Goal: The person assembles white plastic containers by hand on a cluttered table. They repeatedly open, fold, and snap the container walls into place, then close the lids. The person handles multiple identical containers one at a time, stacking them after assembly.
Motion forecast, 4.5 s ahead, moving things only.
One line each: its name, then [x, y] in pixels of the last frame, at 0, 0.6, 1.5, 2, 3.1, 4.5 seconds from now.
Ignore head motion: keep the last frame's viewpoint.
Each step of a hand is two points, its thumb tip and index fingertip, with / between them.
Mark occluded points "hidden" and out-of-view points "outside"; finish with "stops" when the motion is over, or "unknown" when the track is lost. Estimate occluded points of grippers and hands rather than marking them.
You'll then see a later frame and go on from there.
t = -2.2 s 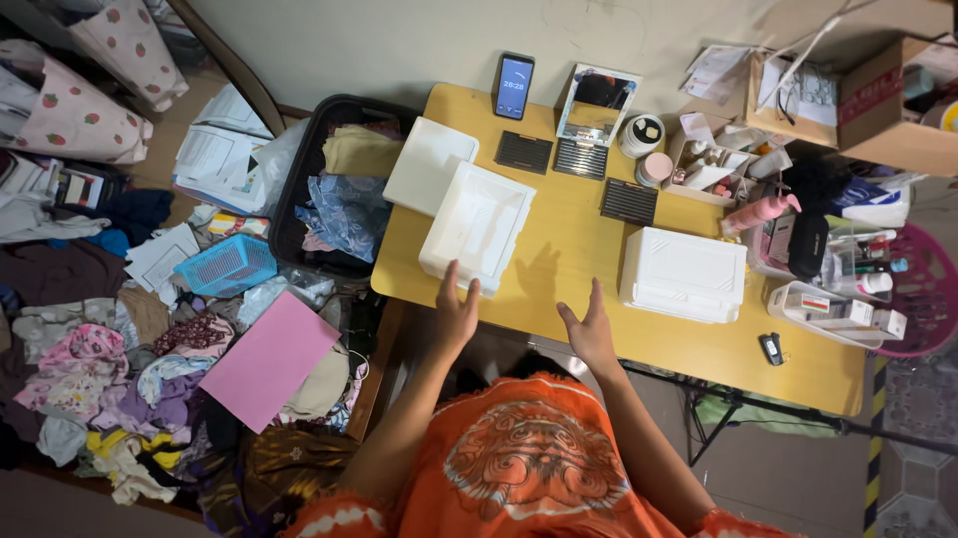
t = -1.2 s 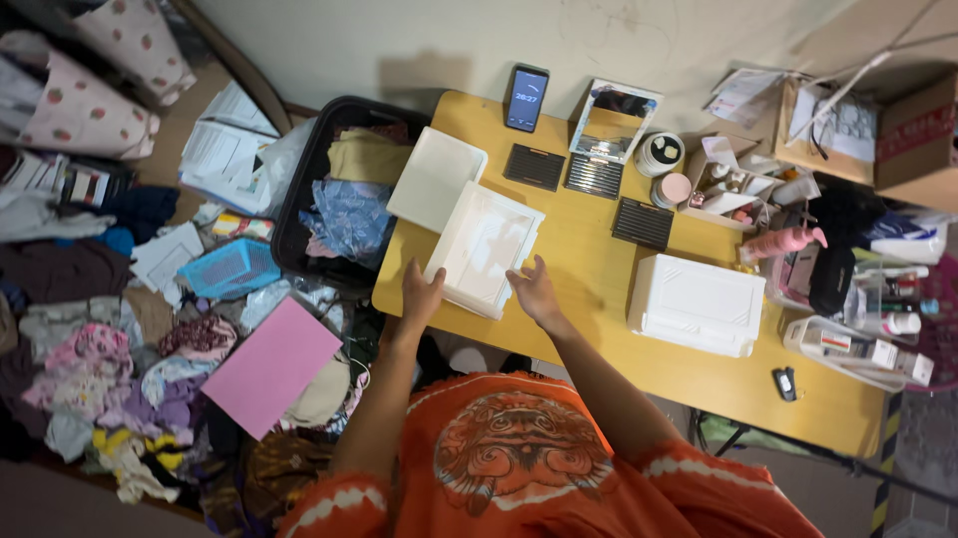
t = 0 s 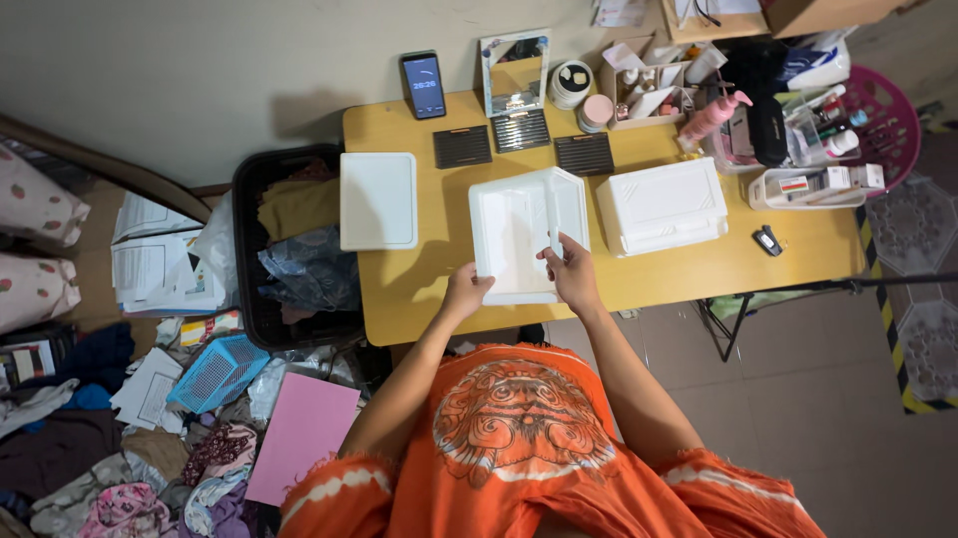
left hand: [492, 278]/[489, 270] [478, 238]/[464, 227] [471, 262]/[469, 262] [486, 267]/[486, 263] [479, 267]/[483, 277] [480, 265]/[483, 264]
right hand: [545, 249]/[545, 233] [534, 276]/[531, 266] [539, 282]/[533, 276] [492, 293]/[488, 287] [485, 296]/[490, 291] [481, 300]/[480, 297]

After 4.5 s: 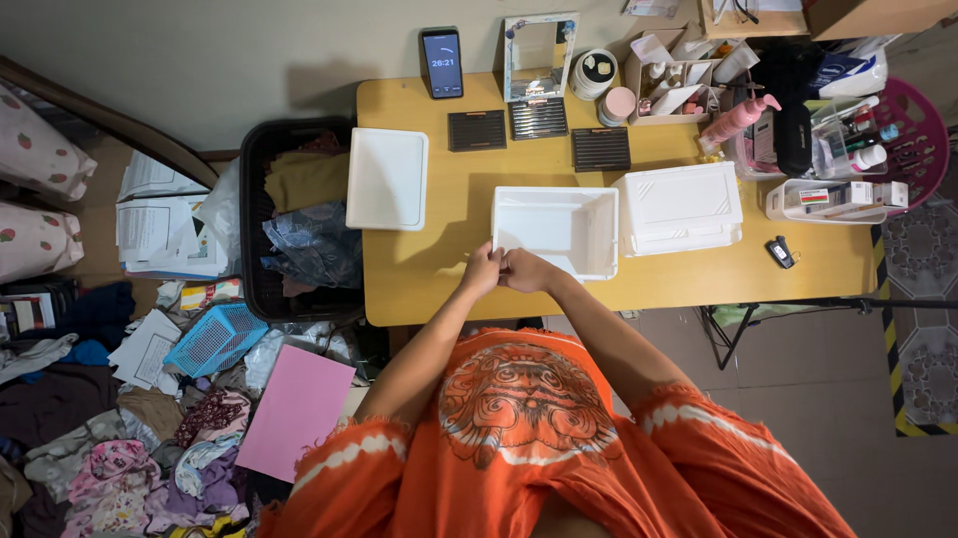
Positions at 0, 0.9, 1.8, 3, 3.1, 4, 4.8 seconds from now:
left hand: [501, 249]/[504, 248] [498, 250]/[503, 252] [505, 250]/[490, 224] [582, 284]/[586, 281] [582, 282]/[585, 280] [580, 279]/[586, 280] [567, 269]/[564, 255]
right hand: [500, 283]/[499, 280] [497, 286]/[493, 282] [578, 260]/[580, 248] [601, 266]/[602, 277] [599, 263]/[599, 281] [594, 268]/[602, 278] [598, 259]/[604, 265]

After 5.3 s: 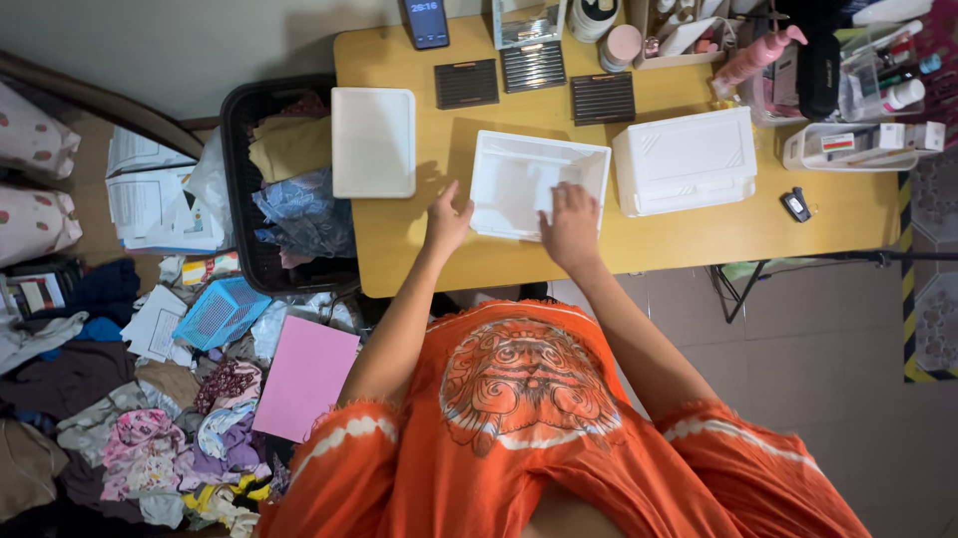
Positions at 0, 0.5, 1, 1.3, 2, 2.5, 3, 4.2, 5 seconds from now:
white collapsible plastic container: [539, 187] [538, 183] [543, 190] [538, 191] [537, 192] [540, 195] [535, 195] [543, 192] [574, 187]
left hand: [471, 204]/[456, 184] [476, 204]/[473, 216] [470, 205]/[473, 205] [469, 204]/[470, 200] [467, 207]/[471, 208] [470, 211]/[473, 208] [469, 206]/[468, 201] [475, 203]/[475, 199] [520, 212]/[511, 198]
right hand: [541, 216]/[554, 191] [473, 233]/[468, 223] [475, 231]/[472, 230] [473, 235]/[465, 228] [476, 227]/[469, 224] [486, 220]/[487, 214] [526, 216]/[518, 193] [519, 229]/[533, 197] [590, 285]/[593, 282]

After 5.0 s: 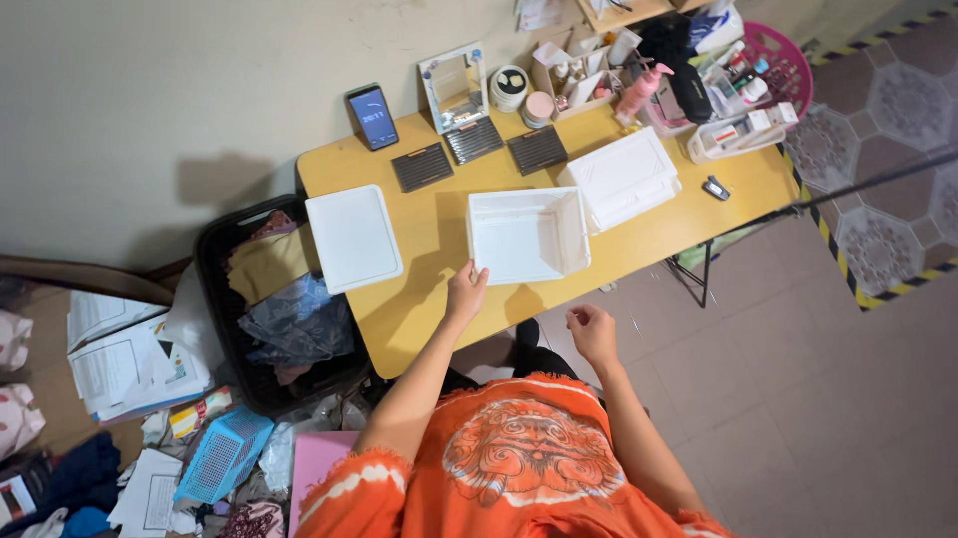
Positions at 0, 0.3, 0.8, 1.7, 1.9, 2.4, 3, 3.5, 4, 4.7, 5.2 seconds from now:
white collapsible plastic container: [527, 235] [524, 242] [488, 246] [499, 276] [501, 284] [495, 289] [493, 290] [496, 288] [494, 288] [500, 289] [503, 288]
left hand: [486, 269]/[475, 260] [482, 273]/[474, 262] [438, 290]/[432, 281] [516, 237]/[512, 213] [520, 236]/[520, 236] [519, 240]/[520, 240] [516, 236]/[517, 236] [516, 238]/[517, 240] [517, 237]/[518, 240] [519, 235]/[515, 234] [521, 236]/[517, 232]
right hand: [569, 315]/[571, 312] [577, 306]/[584, 297] [540, 261]/[552, 246] [549, 255]/[553, 246] [545, 247]/[549, 242] [537, 240]/[538, 245] [535, 241]/[532, 243] [534, 237]/[540, 246] [537, 243]/[537, 244] [532, 250]/[527, 251] [539, 248]/[546, 246]

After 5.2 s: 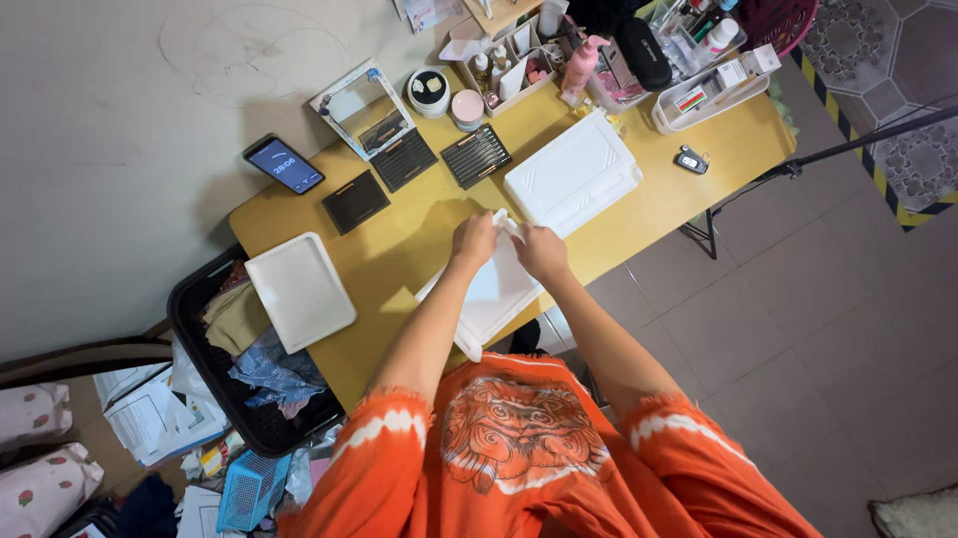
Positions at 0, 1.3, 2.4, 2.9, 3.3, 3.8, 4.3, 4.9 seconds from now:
white collapsible plastic container: [485, 287] [478, 282] [478, 277] [493, 271] [507, 272] [505, 267] [500, 274] [499, 272]
left hand: [495, 228]/[491, 223] [431, 293]/[405, 272] [434, 303]/[406, 291] [434, 279]/[431, 270] [456, 270]/[450, 262] [452, 270]/[455, 280] [449, 271]/[453, 277] [446, 268]/[449, 270]
right hand: [512, 240]/[521, 235] [487, 310]/[489, 285] [500, 303]/[507, 285] [495, 302]/[503, 293] [453, 302]/[461, 288] [448, 286]/[452, 283] [445, 289]/[453, 288] [455, 283]/[457, 282]

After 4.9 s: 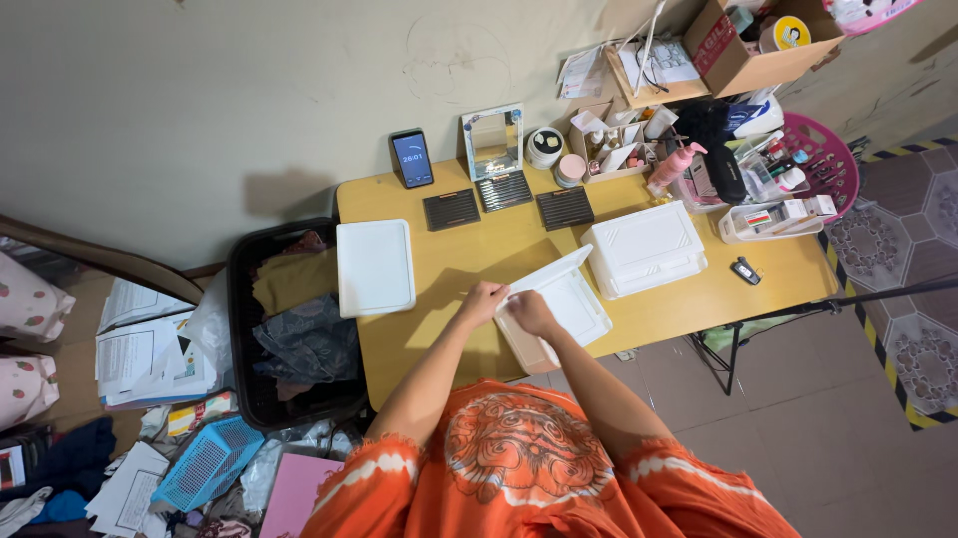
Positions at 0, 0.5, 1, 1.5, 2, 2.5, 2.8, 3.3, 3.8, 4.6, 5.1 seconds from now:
white collapsible plastic container: [552, 308] [552, 310] [548, 308] [545, 309] [544, 302] [540, 308] [539, 307] [535, 309] [528, 313] [533, 320] [533, 329]
left hand: [508, 287]/[507, 292] [511, 292]/[507, 294] [506, 292]/[502, 292] [504, 298]/[502, 293] [498, 284]/[495, 284] [504, 298]/[500, 296] [512, 320]/[509, 309] [512, 342]/[509, 331] [499, 330]/[482, 319] [500, 336]/[491, 335] [500, 341]/[481, 333]
right hand: [510, 305]/[510, 306] [519, 318]/[519, 311] [560, 328]/[559, 315] [554, 326]/[556, 311] [554, 330]/[557, 318] [573, 302]/[575, 297] [601, 279]/[587, 282] [577, 302]/[591, 289] [570, 317]/[582, 298] [571, 314]/[581, 294] [572, 319]/[583, 314]

